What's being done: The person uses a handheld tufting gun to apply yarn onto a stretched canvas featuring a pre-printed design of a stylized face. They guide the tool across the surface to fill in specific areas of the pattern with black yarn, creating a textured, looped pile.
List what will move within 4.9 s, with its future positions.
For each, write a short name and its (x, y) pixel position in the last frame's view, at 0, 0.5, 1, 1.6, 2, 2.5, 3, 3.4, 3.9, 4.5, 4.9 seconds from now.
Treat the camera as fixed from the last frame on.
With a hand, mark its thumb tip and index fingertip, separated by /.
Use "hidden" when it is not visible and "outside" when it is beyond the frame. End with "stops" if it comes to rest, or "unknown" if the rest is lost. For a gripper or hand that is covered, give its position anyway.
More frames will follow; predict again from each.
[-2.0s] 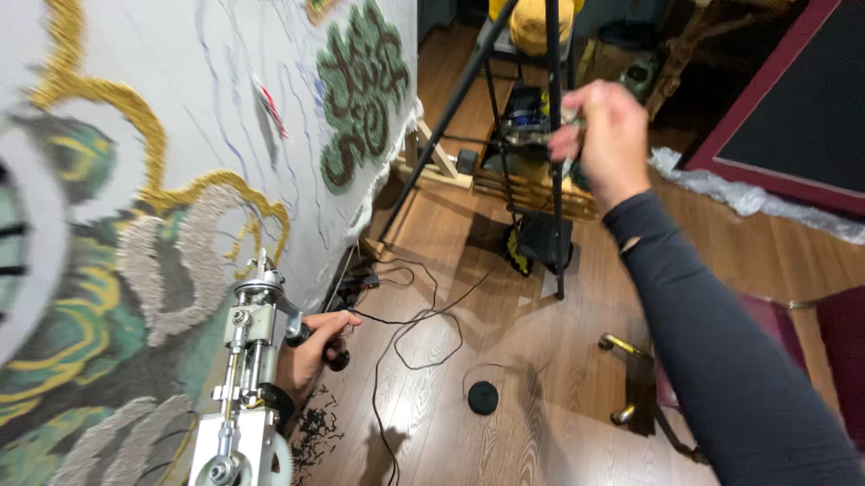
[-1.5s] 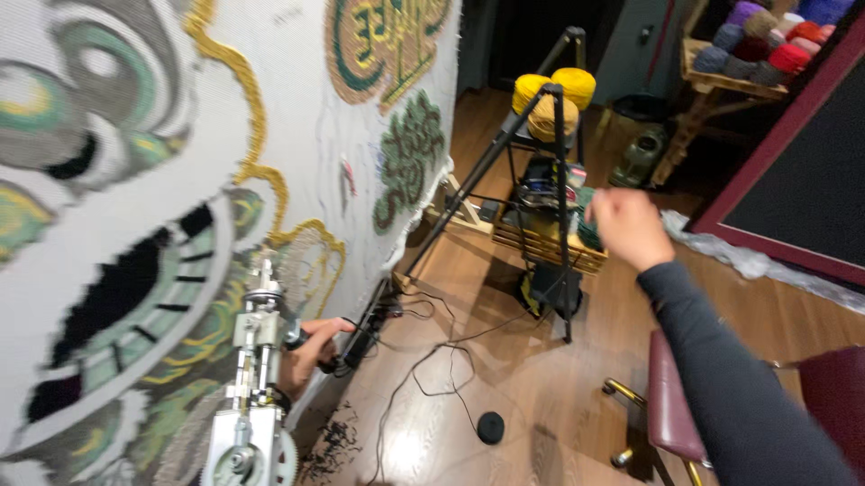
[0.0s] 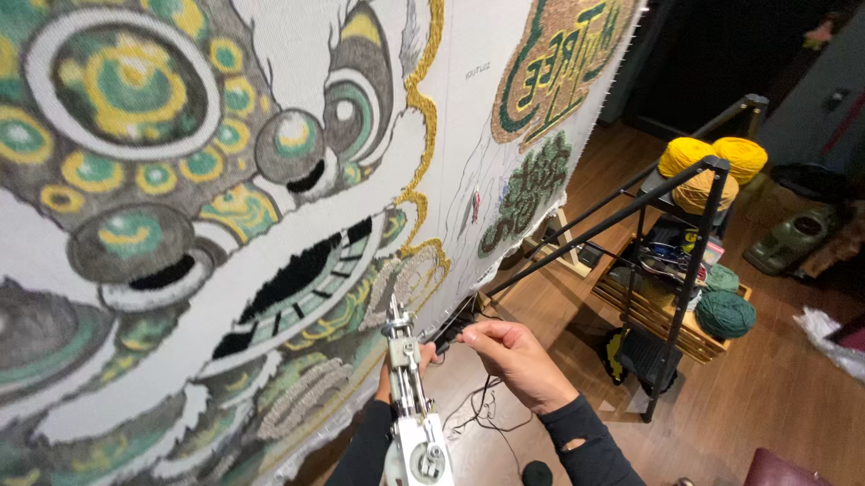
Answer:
tufting gun with blue handle: (414, 412) (411, 416) (391, 427) (382, 422) (377, 423) (374, 424) (374, 425) (372, 425) (385, 422) (385, 424) (379, 411)
black yarn strand: (454, 339) (431, 340) (406, 346) (392, 335) (390, 335) (384, 336) (382, 337) (378, 336) (389, 332) (406, 315) (395, 345)
left hand: (433, 346)/(431, 359) (428, 338)/(428, 351) (407, 344)/(402, 358) (397, 343)/(398, 352) (396, 340)/(397, 353) (390, 343)/(390, 355) (390, 344)/(379, 362) (392, 345)/(391, 356) (386, 340)/(391, 347) (393, 336)/(402, 327) (407, 323)/(411, 313)
right hand: (472, 336)/(462, 340) (442, 343)/(433, 345) (409, 352)/(401, 350) (393, 342)/(388, 339) (392, 343)/(388, 339) (382, 346)/(380, 341) (376, 351)/(378, 342) (376, 345)/(375, 337) (365, 342)/(365, 324) (410, 306)/(405, 306) (407, 308)/(402, 310)

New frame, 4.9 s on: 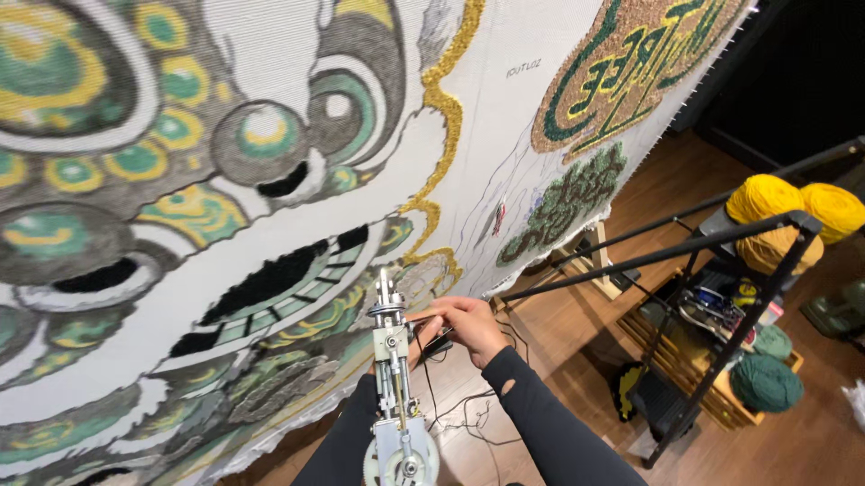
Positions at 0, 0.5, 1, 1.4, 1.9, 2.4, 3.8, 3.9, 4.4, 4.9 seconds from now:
tufting gun with blue handle: (397, 412) (422, 388) (459, 366) (451, 382) (448, 392) (433, 393) (420, 389) (421, 389) (421, 395) (420, 397)
black yarn strand: (422, 344) (442, 342) (475, 312) (463, 326) (460, 341) (446, 344) (421, 299) (420, 297) (417, 300) (426, 321)
wire yarn threader with red and white tassel: (499, 216) (526, 220) hidden hidden hidden hidden hidden hidden hidden hidden
left hand: (437, 324)/(442, 312) (452, 318)/(454, 309) (479, 292)/(479, 285) (467, 305)/(468, 298) (466, 305)/(464, 298) (427, 299)/(444, 294) (426, 306)/(429, 294) (431, 306)/(430, 297) (397, 302)/(425, 301) (399, 305)/(425, 305)
right hand: (438, 306)/(433, 308) (532, 165)/(542, 163) (477, 212)/(474, 209) (446, 255)/(440, 253) (434, 265)/(426, 261) (407, 278)/(403, 272) (434, 289)/(428, 272) (433, 284)/(428, 268) (408, 267)/(403, 254) (397, 282)/(391, 268)

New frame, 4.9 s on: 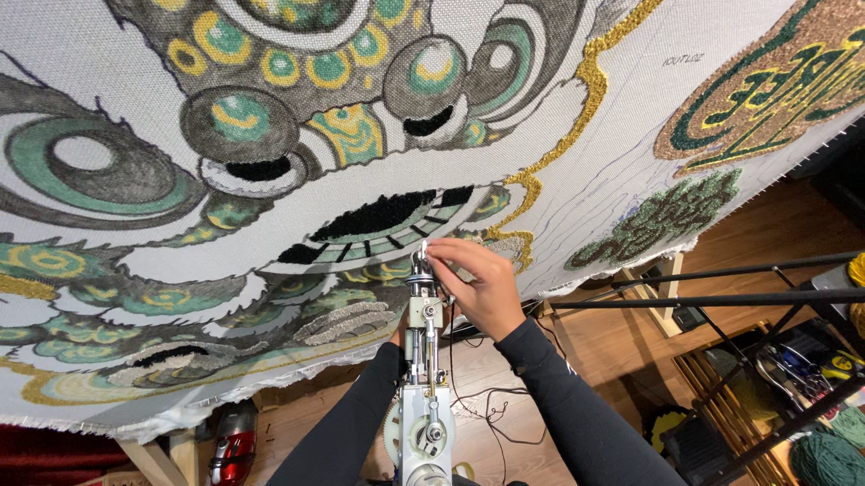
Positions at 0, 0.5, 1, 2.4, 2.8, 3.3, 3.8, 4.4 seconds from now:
tufting gun with blue handle: (423, 385) (427, 389) (425, 392) (398, 387) (388, 381) (376, 386) (330, 403) (261, 425)
black yarn strand: (451, 311) (453, 291) (452, 299) (417, 305) (408, 311) (396, 318) (352, 331) (279, 355)
wire yarn threader with red and white tassel: hidden hidden hidden hidden (522, 299) (455, 267) (376, 284) (322, 281)
left hand: (425, 291)/(451, 297) (443, 294)/(460, 298) (468, 308)/(474, 300) (434, 299)/(439, 300) (428, 297)/(432, 305) (413, 301)/(411, 312) (355, 304)/(357, 325) (287, 316)/(294, 337)
right hand: (433, 265)/(431, 249) (440, 252)/(423, 253) (471, 273)/(469, 271) (506, 278)/(499, 275) (568, 231)/(568, 225) (501, 216)/(503, 211) (410, 245)/(412, 241) (314, 247)/(313, 239)

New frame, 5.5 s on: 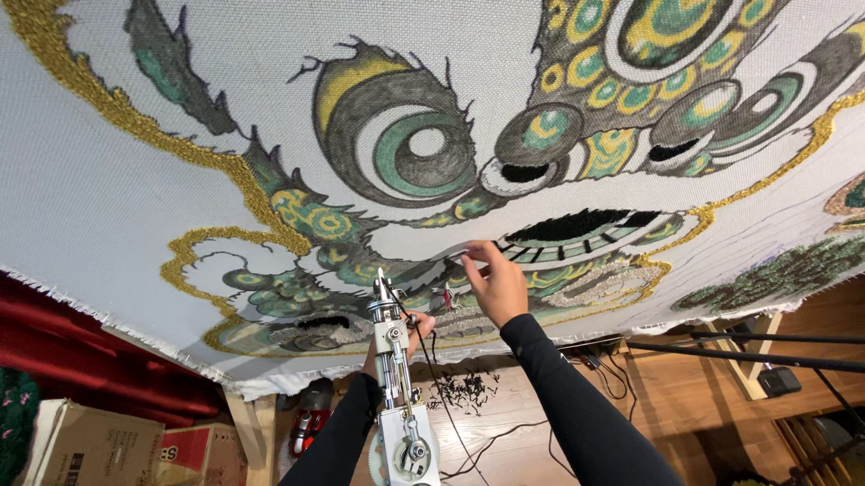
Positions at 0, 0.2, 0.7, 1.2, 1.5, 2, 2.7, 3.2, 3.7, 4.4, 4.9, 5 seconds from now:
tufting gun with blue handle: (400, 398) (405, 399) (428, 400) (565, 389) (594, 362) (609, 357) (677, 414) (683, 430) (685, 431) (672, 428) (686, 400) (692, 405)
black yarn strand: (419, 335) (424, 335) (450, 339) (570, 300) (661, 319) (706, 341) (646, 302) (650, 305) (656, 313) (642, 307) (593, 267) (593, 270)
left hand: (430, 322)/(426, 327) (435, 321)/(438, 319) (419, 317)/(438, 320) (489, 324)/(473, 341) (518, 312)/(497, 337) (528, 311)/(510, 333) (593, 330)/(555, 317) (603, 344)/(559, 335) (604, 344)/(555, 330) (593, 348)/(558, 339) (588, 337)/(581, 320) (592, 341)/(586, 324)
right hand: (465, 258)/(473, 245) (470, 272)/(478, 265) (456, 341)/(447, 331) (638, 334)/(624, 338) (783, 377)/(766, 373) outside (679, 339)/(658, 317) (664, 342)/(644, 342) (684, 359)/(662, 360) (688, 364)/(662, 340) (721, 403)/(688, 387) (720, 392)/(678, 377)

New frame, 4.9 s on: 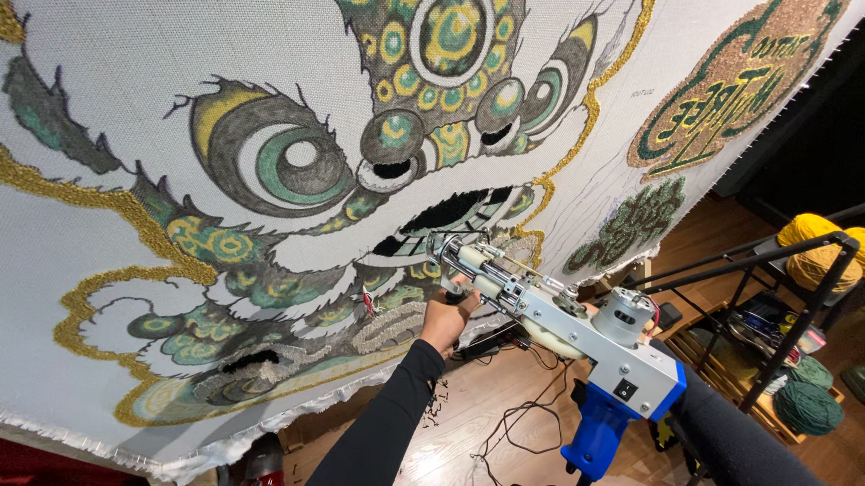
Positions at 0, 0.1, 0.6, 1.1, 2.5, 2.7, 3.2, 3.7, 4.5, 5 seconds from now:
tufting gun with blue handle: (561, 321) (566, 324) (559, 328) (484, 315) (498, 324) (473, 341) (434, 358) (410, 358) (388, 371) (379, 377)
black yarn strand: (466, 235) (467, 237) (469, 243) (380, 235) (422, 301) (398, 354) (364, 386) (351, 394) (341, 387) (336, 393)
left hand: (477, 295)/(470, 283) (481, 298)/(475, 286) (485, 313)/(485, 309) (405, 305)/(409, 299) (424, 307)/(423, 302) (407, 324)/(406, 321) (375, 347)/(373, 341) (358, 353)/(360, 349) (345, 360)/(348, 358) (339, 367)/(344, 357)
right hand: (586, 316)/(565, 313) (581, 306)/(552, 306) (553, 328)/(526, 336) (648, 354)/(635, 362) (562, 373)/(525, 367) (525, 386)/(498, 384) (474, 398)/(458, 395) (451, 395)/(438, 400) (403, 415)/(398, 416) (392, 417)/(393, 423)

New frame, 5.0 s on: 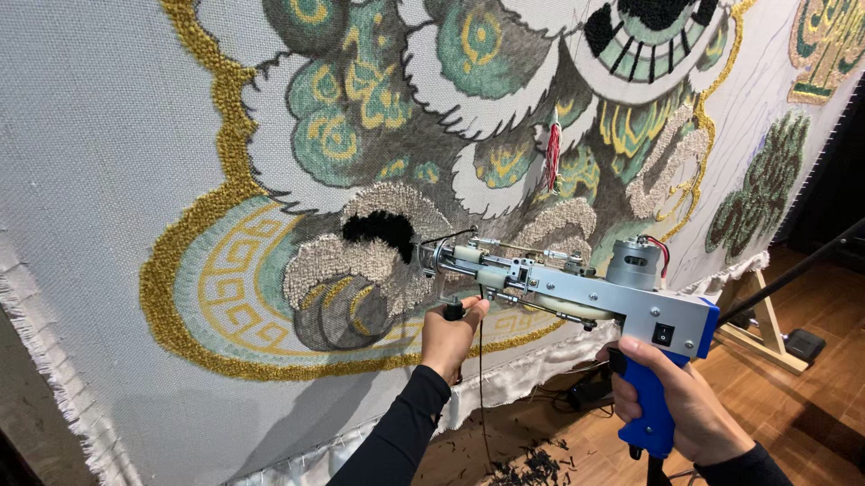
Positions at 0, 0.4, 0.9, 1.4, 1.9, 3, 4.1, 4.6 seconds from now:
tufting gun with blue handle: (568, 293) (558, 289) (531, 280) (520, 291) (517, 286) (525, 278) (584, 298) (595, 288)
black yarn strand: (481, 358) (474, 352) (453, 349) (450, 345) (446, 342) (489, 341) (480, 348) (479, 351)
left hand: (486, 303)/(482, 299) (477, 300)/(473, 293) (450, 286)/(450, 286) (434, 289)/(432, 292) (433, 280)/(431, 286) (438, 271)/(434, 273) (495, 304)/(476, 292) (496, 296)/(492, 301)
right hand: (628, 340)/(619, 365) (616, 339)/(595, 357) (565, 335)/(553, 354) (538, 348)/(535, 373) (538, 342)/(531, 370) (544, 336)/(531, 362) (632, 370)/(597, 372) (663, 363)/(614, 361)

